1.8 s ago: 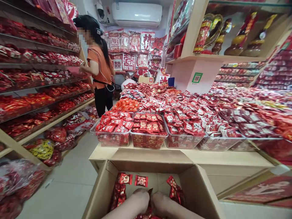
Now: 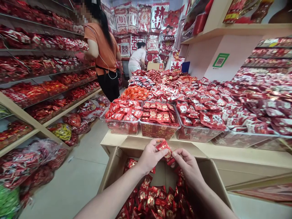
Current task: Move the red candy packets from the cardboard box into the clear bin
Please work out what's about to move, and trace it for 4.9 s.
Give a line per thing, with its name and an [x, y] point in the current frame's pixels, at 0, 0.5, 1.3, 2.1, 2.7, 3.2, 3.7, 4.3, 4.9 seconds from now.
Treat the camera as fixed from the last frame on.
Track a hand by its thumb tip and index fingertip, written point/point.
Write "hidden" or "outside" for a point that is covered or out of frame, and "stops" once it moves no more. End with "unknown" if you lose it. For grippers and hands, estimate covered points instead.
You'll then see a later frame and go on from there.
red candy packet: [166, 152] [164, 152] [144, 114] [145, 115] [160, 118] stops
red candy packet: hidden hidden hidden hidden hidden hidden [156, 168] [159, 166] [165, 165]
left hand: [169, 150]/[165, 141] [164, 146]/[160, 141] [148, 123]/[146, 120] [145, 120]/[148, 116] [169, 188]/[178, 186] [160, 180]/[164, 174] [163, 176]/[170, 161] [157, 152]/[163, 157] [166, 161]/[165, 160]
right hand: [174, 153]/[174, 157] [171, 163]/[167, 154] [148, 113]/[147, 115] [149, 119]/[148, 120] unknown

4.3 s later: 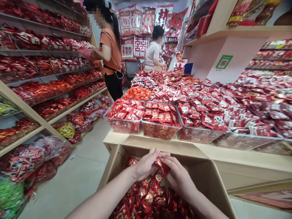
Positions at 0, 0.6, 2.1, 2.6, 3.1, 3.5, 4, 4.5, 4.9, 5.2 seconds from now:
red candy packet: [160, 163] [166, 163] [157, 114] hidden hidden hidden hidden hidden hidden hidden
left hand: [158, 149]/[164, 154] [167, 159]/[165, 158] [161, 159]/[164, 159] [157, 181]/[157, 176] [155, 204]/[154, 183] [156, 201]/[157, 183] [154, 202]/[154, 186] [157, 187]/[158, 182] [172, 172]/[173, 152] [171, 164]/[172, 149]
right hand: [164, 172]/[160, 159] [170, 159]/[170, 166] [158, 116]/[157, 118] [158, 145]/[156, 148] [162, 133]/[160, 136] [160, 117]/[160, 117] [159, 202]/[153, 184] [161, 207]/[160, 205] [171, 161]/[167, 154] [175, 152]/[170, 154]

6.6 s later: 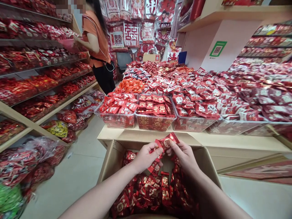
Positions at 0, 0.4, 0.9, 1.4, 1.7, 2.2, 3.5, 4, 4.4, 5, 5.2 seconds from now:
red candy packet: [167, 143] [167, 149] [166, 154] [164, 151] [164, 152] [161, 147] [159, 109] hidden hidden hidden hidden
red candy packet: hidden hidden hidden hidden hidden [152, 159] [157, 153] [162, 142] [161, 144] [158, 146] [157, 144]
red candy packet: [154, 165] hidden hidden hidden hidden [148, 165] [150, 168] [150, 160] [149, 159] [150, 156] [149, 157]
left hand: [163, 149]/[164, 150] [163, 153]/[165, 158] [163, 152]/[166, 156] [160, 146]/[162, 152] [160, 147]/[163, 152] [157, 144]/[163, 148] [161, 154]/[163, 147] [159, 147]/[160, 139] [156, 141]/[159, 144] [154, 140]/[156, 148] [154, 139]/[158, 144]
right hand: [171, 143]/[169, 147] [169, 146]/[168, 144] [169, 147]/[168, 151] [171, 145]/[171, 154] [169, 145]/[169, 153] [167, 158]/[163, 144] [157, 112]/[156, 113] [165, 139]/[166, 144] [164, 140]/[164, 142] stops

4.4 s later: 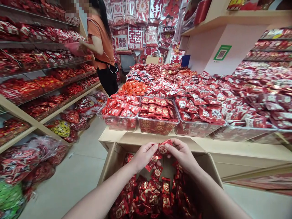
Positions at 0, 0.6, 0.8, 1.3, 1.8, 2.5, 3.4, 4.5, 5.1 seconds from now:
red candy packet: [163, 148] [160, 150] [159, 148] [157, 144] [170, 110] [167, 111] hidden hidden hidden
red candy packet: [151, 164] [152, 160] [151, 161] [148, 157] [152, 156] [151, 156] [161, 149] [156, 145] [154, 176]
left hand: [158, 145]/[161, 148] [156, 144]/[158, 152] [156, 143]/[160, 148] [152, 140]/[157, 145] [155, 149]/[156, 143] [156, 151]/[157, 143] [160, 150]/[159, 144] [154, 142]/[151, 131] [152, 179]/[158, 176]
right hand: [166, 145]/[166, 146] [165, 146]/[166, 150] [166, 144]/[166, 148] [168, 152]/[163, 141] [173, 115]/[170, 113] [167, 113]/[166, 113] [167, 145]/[166, 146] [163, 149]/[165, 143] unknown

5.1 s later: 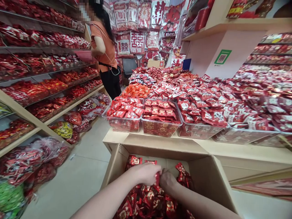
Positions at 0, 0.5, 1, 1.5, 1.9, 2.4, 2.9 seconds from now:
red candy packet: [158, 177] [165, 161] [164, 148] [159, 147] [173, 112] stops
left hand: [156, 180]/[162, 177] [169, 165]/[170, 155] [166, 150]/[168, 147] [160, 144]/[162, 140] [173, 120]/[174, 113] [176, 119]/[171, 110] [176, 119]/[170, 110]

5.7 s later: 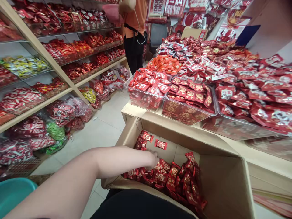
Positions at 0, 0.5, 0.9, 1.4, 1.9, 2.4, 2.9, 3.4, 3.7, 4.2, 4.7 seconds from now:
red candy packet: hidden hidden hidden [193, 138] [204, 125] [195, 139] [187, 91] [183, 91] hidden hidden hidden
red candy packets: hidden hidden [168, 148] [193, 126] [182, 133] [178, 140] [174, 135] [174, 135] [176, 125] [186, 123] [185, 124]
left hand: [152, 174]/[159, 165] [160, 178]/[156, 170] [173, 156]/[172, 150] [199, 122]/[201, 124] [191, 128]/[188, 121] [191, 134]/[189, 135] [185, 127]/[182, 129] [185, 126]/[182, 127] [178, 113]/[178, 115] [188, 122]/[186, 118] [189, 129]/[186, 117]

